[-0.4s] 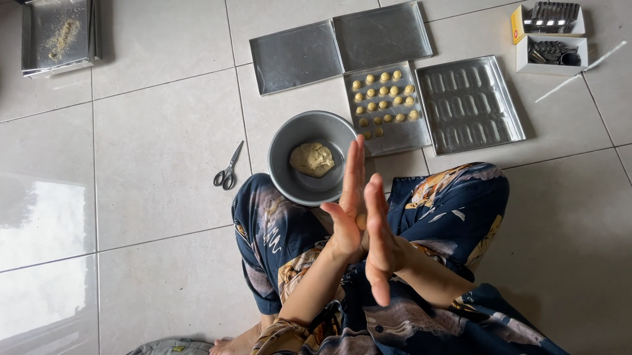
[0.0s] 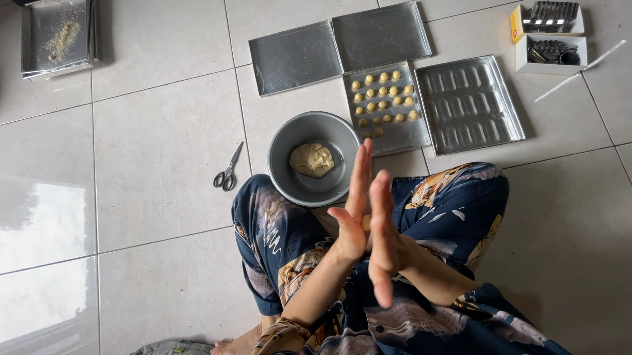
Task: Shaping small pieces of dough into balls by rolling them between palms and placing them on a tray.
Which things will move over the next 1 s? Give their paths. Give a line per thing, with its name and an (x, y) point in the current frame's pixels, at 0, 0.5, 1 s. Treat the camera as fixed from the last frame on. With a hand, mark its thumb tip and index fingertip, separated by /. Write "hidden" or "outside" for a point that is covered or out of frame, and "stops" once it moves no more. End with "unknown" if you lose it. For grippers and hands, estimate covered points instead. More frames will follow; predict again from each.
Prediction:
left hand: (324, 218)/(361, 146) (322, 233)/(353, 154) (338, 186)/(374, 157)
right hand: (379, 298)/(375, 211) (386, 326)/(365, 248) (398, 288)/(391, 207)

